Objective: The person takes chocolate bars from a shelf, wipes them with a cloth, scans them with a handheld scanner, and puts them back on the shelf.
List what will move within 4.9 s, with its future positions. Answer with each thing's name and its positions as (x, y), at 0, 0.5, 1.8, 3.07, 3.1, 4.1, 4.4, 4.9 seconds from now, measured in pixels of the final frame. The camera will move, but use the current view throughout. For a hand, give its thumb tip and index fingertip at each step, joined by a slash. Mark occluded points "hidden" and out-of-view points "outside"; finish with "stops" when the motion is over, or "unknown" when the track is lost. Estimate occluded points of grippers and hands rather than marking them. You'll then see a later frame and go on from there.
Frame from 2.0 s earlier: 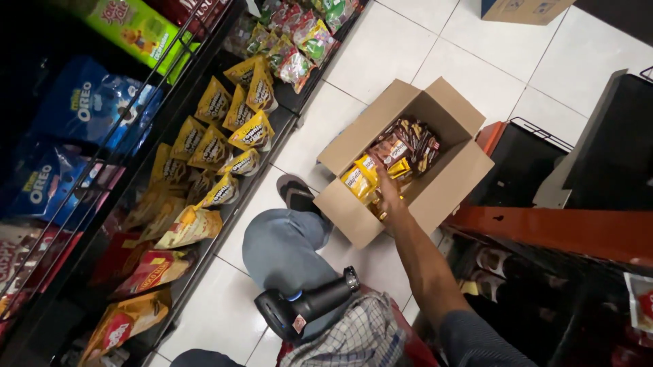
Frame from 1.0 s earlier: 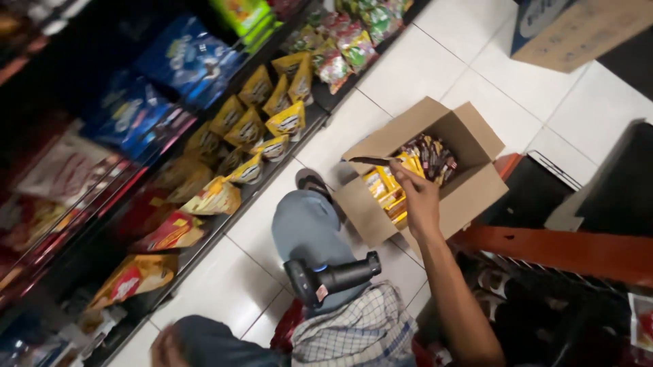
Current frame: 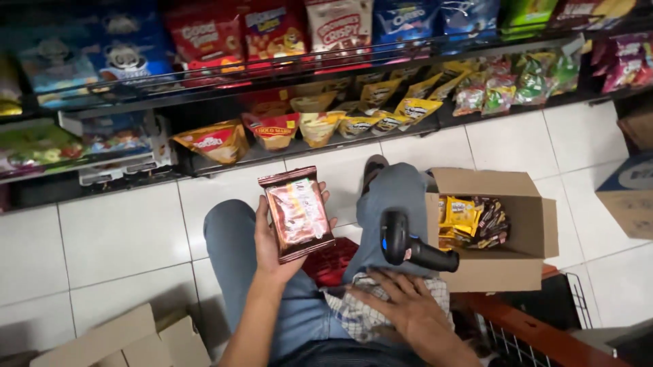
brown Wafello chocolate wafer pack: (297, 213) (320, 250) (296, 237) (288, 245) (286, 246) (252, 237) (299, 244) (298, 243)
white checkered cloth: (383, 304) (325, 233) (307, 237) (304, 241) (310, 242) (337, 280) (320, 255) (311, 248)
left hand: (262, 196)/(307, 179) (289, 228)/(321, 217) (264, 226)/(291, 198) (261, 230)/(292, 212) (260, 232)/(290, 216) (239, 230)/(249, 224) (291, 237)/(285, 209) (271, 237)/(299, 254)
right hand: (374, 339)/(347, 288) (321, 258)/(324, 214) (289, 262)/(275, 232) (279, 253)/(270, 226) (283, 246)/(275, 219) (317, 271)/(313, 247) (310, 263)/(312, 224) (304, 265)/(294, 233)

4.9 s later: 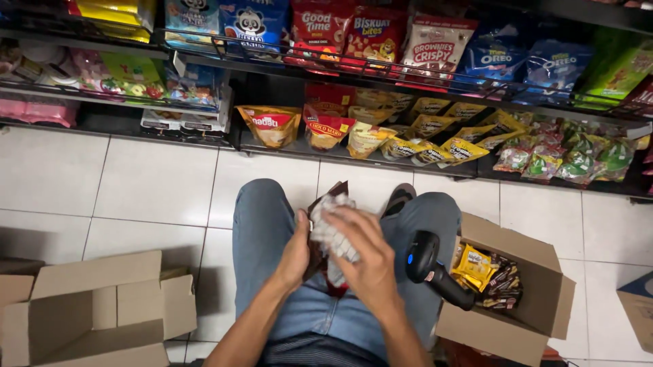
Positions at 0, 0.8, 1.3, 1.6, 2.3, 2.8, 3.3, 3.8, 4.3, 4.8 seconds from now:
brown Wafello chocolate wafer pack: (322, 226) (315, 212) (290, 209) (305, 215) (280, 209) (302, 207) (296, 190) (335, 191) (320, 160) (329, 159)
white checkered cloth: (335, 234) (330, 238) (339, 238) (333, 232) (344, 254) (346, 235) (405, 290) (447, 332) stops
black handheld barcode scanner: (433, 268) (433, 268) (433, 268) (433, 268) (433, 268) (433, 268) (433, 268) (435, 251) (414, 234) (388, 215)
left hand: (299, 214)/(321, 238) (276, 194)/(328, 192) (251, 185)/(301, 173) (269, 200)/(311, 199) (274, 197)/(283, 194) (295, 194)/(302, 188) (273, 185)/(285, 181) (321, 182)/(325, 171) (308, 171)/(296, 148) (316, 171)/(314, 150)
right hand: (334, 242)/(336, 208) (316, 264)/(305, 233) (331, 266)/(314, 245) (328, 242)/(334, 207) (340, 246)/(336, 214) (334, 216)/(343, 180) (379, 299)/(389, 261) (417, 284)/(436, 251) (395, 255)/(410, 241) (364, 233)/(365, 221)

